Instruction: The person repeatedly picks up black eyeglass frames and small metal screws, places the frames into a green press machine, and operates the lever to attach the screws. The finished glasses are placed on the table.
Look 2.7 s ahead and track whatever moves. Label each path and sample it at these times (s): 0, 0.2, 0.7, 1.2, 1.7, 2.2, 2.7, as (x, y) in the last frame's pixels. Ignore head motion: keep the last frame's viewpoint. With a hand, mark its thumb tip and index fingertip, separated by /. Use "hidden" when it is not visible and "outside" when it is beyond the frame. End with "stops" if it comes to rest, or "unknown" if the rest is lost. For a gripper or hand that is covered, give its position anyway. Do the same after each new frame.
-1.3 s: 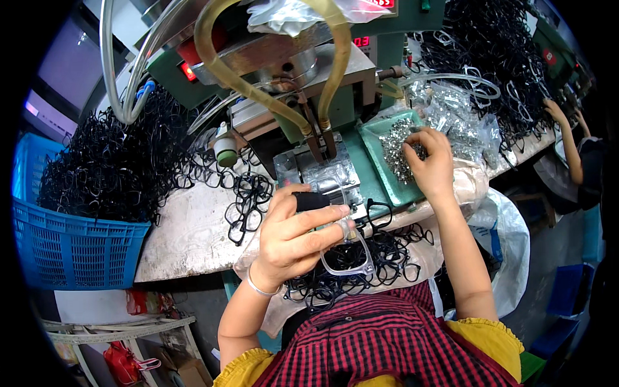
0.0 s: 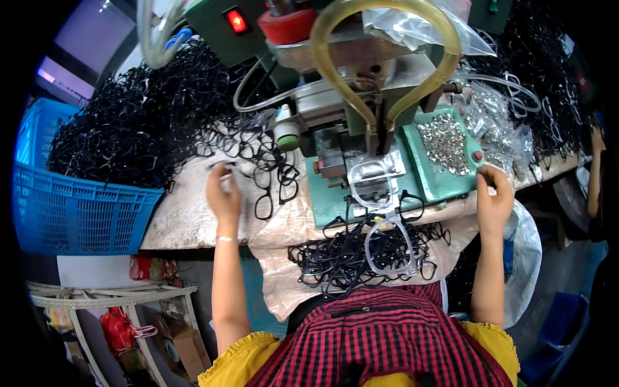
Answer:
black eyeglass frame: (222, 168) (209, 168) (223, 172) (244, 161) (365, 202) (364, 198) (374, 198)
left hand: (229, 177)/(225, 164) (210, 167)/(209, 163) (224, 182)/(232, 161) (263, 169)/(256, 151) (362, 223)/(374, 217) (363, 229)/(375, 221) (260, 194)/(273, 180)
right hand: (478, 176)/(479, 169) (459, 177)/(456, 169) (395, 145)/(392, 137) (381, 155)/(400, 112) (425, 156)/(427, 133) (419, 127)/(420, 120) (440, 124)/(438, 117)

